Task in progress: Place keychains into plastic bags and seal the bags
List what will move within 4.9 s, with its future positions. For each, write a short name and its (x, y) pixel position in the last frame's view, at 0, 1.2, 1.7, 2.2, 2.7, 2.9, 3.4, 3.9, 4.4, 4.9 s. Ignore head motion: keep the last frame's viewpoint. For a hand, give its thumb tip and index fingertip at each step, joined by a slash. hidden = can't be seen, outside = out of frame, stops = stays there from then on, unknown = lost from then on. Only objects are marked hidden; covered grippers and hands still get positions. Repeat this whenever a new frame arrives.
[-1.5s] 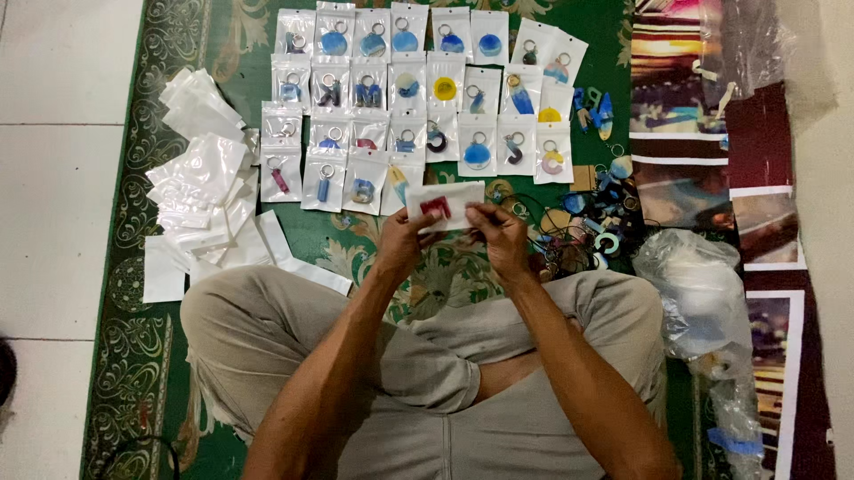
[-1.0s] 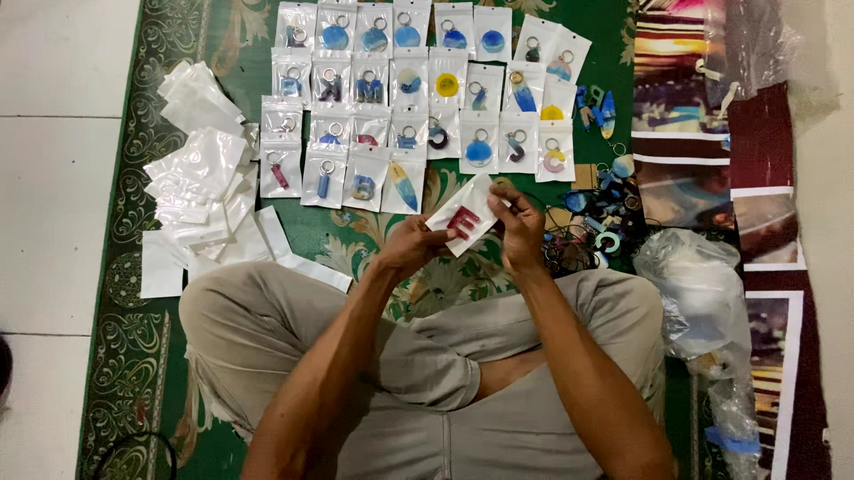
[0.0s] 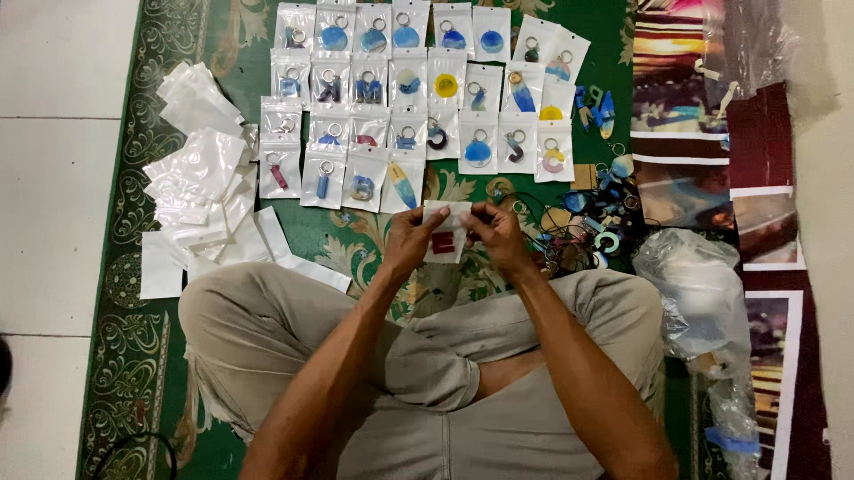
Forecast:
plastic bag with red letter E keychain: (444, 232) (451, 236) (451, 229) (468, 194) (448, 185) stops
left hand: (447, 211)/(448, 211) (444, 214)/(447, 220) (459, 239)/(453, 219) (380, 194)/(352, 175) (214, 238)/(181, 213) (225, 257)/(175, 231) (223, 237)/(178, 232) (191, 201)/(153, 186) (217, 208)/(199, 203) (236, 196)/(211, 187)
right hand: (461, 214)/(464, 218) (468, 208)/(470, 219) (466, 206)/(470, 213) (478, 198)/(483, 202) (462, 186)/(463, 186) (458, 187)/(464, 183) (371, 214)/(371, 205) (229, 202)/(251, 204) (224, 186)/(243, 181) (282, 179)/(282, 181)

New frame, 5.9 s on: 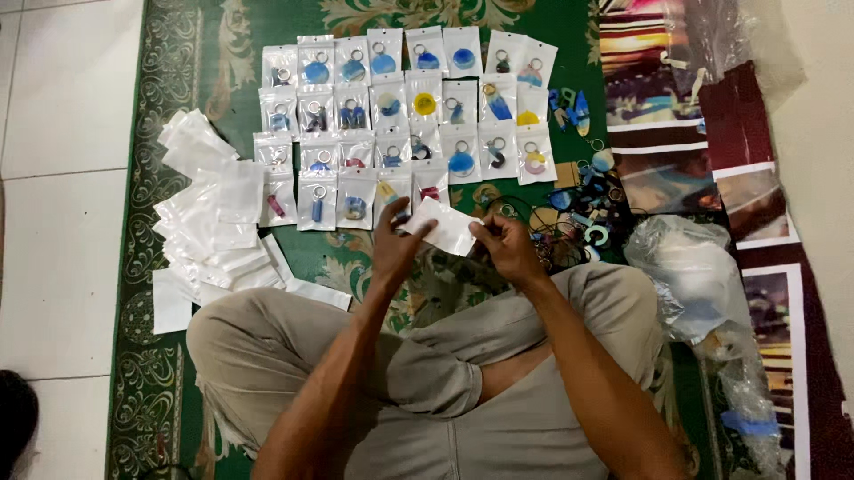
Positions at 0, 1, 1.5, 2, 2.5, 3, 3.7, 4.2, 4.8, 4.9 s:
white plastic zip bag: (443, 225) (447, 248) (455, 253) (459, 241) (459, 253) (452, 254) (429, 235) (429, 236) (410, 254) (413, 263)
round blue keychain: hidden hidden hidden hidden hidden hidden hidden hidden (473, 218) (451, 229)
left hand: (438, 220)/(407, 198) (464, 273)/(452, 229) (464, 267)/(460, 233) (465, 266)/(457, 229) (452, 269)/(457, 239) (443, 265)/(449, 234) (449, 242)/(430, 222) (444, 236)/(426, 220) (427, 228)/(425, 223) (431, 237)/(430, 232)
right hand: (471, 224)/(476, 238) (459, 231)/(464, 246) (440, 262)/(429, 259) (447, 257)/(436, 253) (434, 265)/(429, 263) (434, 257)/(432, 249) (556, 201)/(563, 200) (569, 204)/(579, 202) (476, 221)/(485, 215) (457, 230)/(463, 226)

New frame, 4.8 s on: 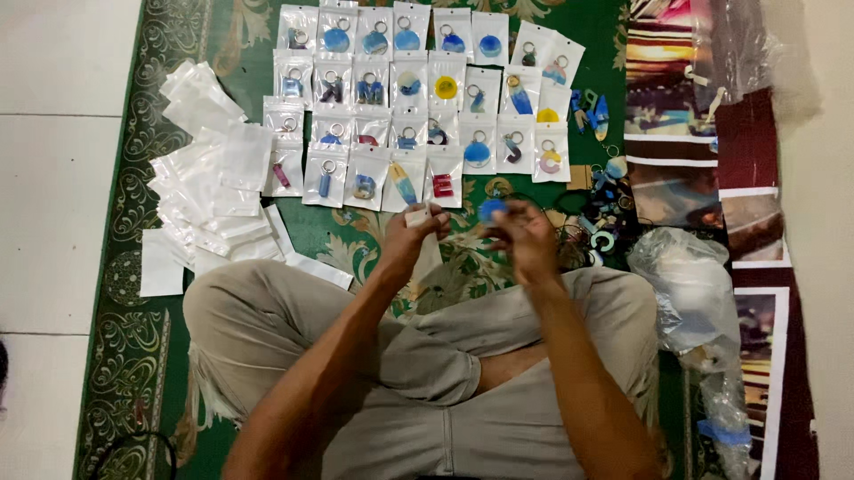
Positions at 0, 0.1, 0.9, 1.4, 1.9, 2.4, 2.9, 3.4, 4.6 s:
white plastic zip bag: (423, 240) (425, 249) (425, 238) (425, 239) (435, 241) (437, 253) stops
round blue keychain: (492, 211) (468, 219) (457, 219) (455, 220) (465, 218) (466, 221) (465, 221) (460, 218) (466, 224)
left hand: (445, 215)/(441, 210) (447, 225)/(446, 220) (445, 218)/(445, 210) (446, 218)/(444, 211) (460, 233)/(460, 216) (455, 235)/(462, 225) (460, 226)/(455, 220) (449, 222)/(454, 208) (455, 231)/(453, 208)
right hand: (495, 214)/(504, 209) (474, 221)/(480, 218) (474, 226)/(466, 225) (460, 235)/(465, 203) (461, 230)/(473, 200) (465, 226)/(474, 204) (476, 218)/(477, 208) (474, 218)/(473, 204) (483, 222)/(473, 207)

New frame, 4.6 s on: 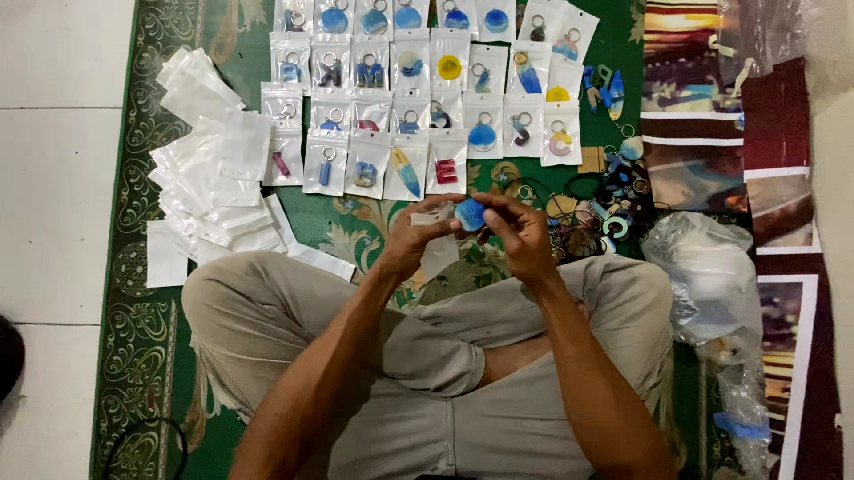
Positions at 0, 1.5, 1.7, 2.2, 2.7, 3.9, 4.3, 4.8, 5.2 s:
left hand: (459, 221)/(457, 197) (457, 219)/(454, 200) (458, 219)/(454, 201) (452, 215)/(447, 197) (456, 216)/(449, 196) (454, 208)/(448, 194) (455, 215)/(447, 190) (447, 206)/(440, 194) (459, 217)/(451, 190)
right hand: (487, 211)/(477, 196) (456, 234)/(463, 198) (451, 236)/(470, 202) (457, 234)/(466, 194) (457, 230)/(465, 195) (477, 213)/(472, 196) (476, 211)/(473, 205) (461, 226)/(463, 212) (471, 213)/(467, 211)

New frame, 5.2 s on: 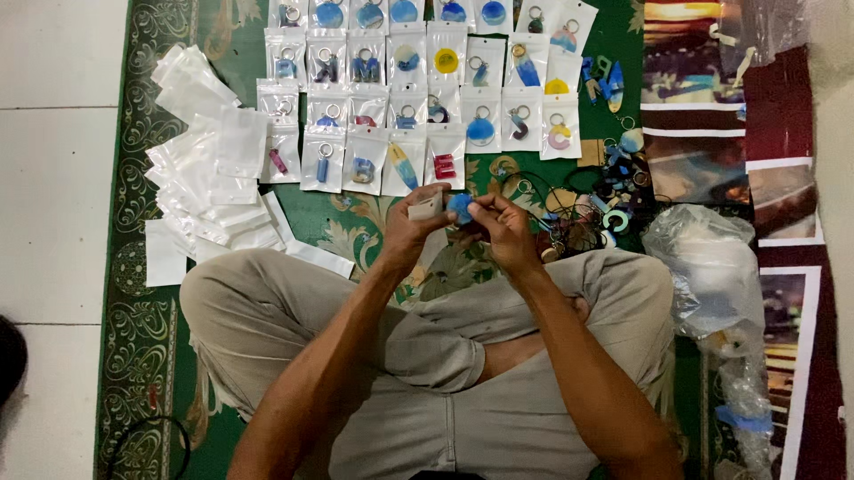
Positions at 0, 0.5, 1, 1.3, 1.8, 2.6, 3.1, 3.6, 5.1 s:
white plastic zip bag: (428, 224) (429, 219) (439, 216) (436, 223) (446, 200) (445, 206) (436, 200) (442, 199) (482, 224)
round blue keychain: (459, 208) (460, 213) (464, 210) (461, 209) (455, 207) (441, 202) (432, 195) (435, 192) (481, 238)
left hand: (457, 212)/(448, 185) (457, 215)/(449, 189) (434, 231)/(448, 174) (453, 232)/(473, 194) (451, 218)/(453, 190) (450, 209)/(457, 201) (423, 202)/(426, 208) (444, 205)/(450, 206) (484, 255)/(488, 217)
right hand: (468, 208)/(464, 206) (469, 205)/(467, 204) (476, 206)/(474, 211) (455, 218)/(460, 217) (455, 208)/(463, 215) (438, 205)/(457, 238) (447, 209)/(450, 243) (449, 216)/(464, 232) (488, 188)/(491, 194)

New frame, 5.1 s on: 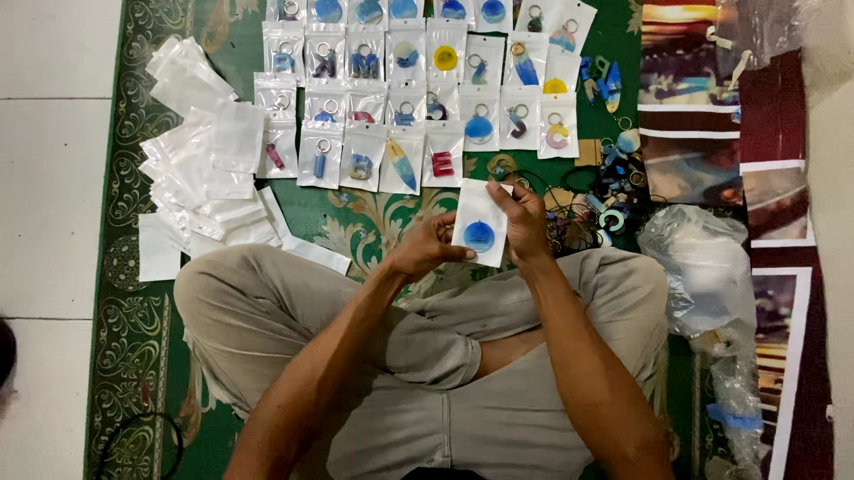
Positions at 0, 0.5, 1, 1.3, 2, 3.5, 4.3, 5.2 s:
white plastic zip bag: (480, 223) (465, 224) (459, 228) (460, 230) (458, 232) (473, 179) stops
round blue keychain: (479, 236) (464, 238) (455, 241) (454, 243) (454, 245) hidden (473, 185) (473, 185)
white plastic zip bag: (237, 137) (237, 137) (237, 137) (237, 137) (237, 137) (181, 135) (215, 132) (317, 160)
left hand: (482, 253)/(487, 216) (458, 206)/(468, 210) (457, 205)/(464, 207) (456, 209)/(462, 211) (458, 204)/(459, 213) (218, 159)/(210, 150) (215, 165)/(200, 156) (341, 182)/(313, 133)
right hand: (487, 186)/(490, 193) (469, 192)/(476, 207) (456, 205)/(469, 212) (458, 207)/(467, 213) (461, 207)/(473, 215) (391, 147)/(393, 146) (236, 164)/(256, 146) (372, 172)/(367, 167)

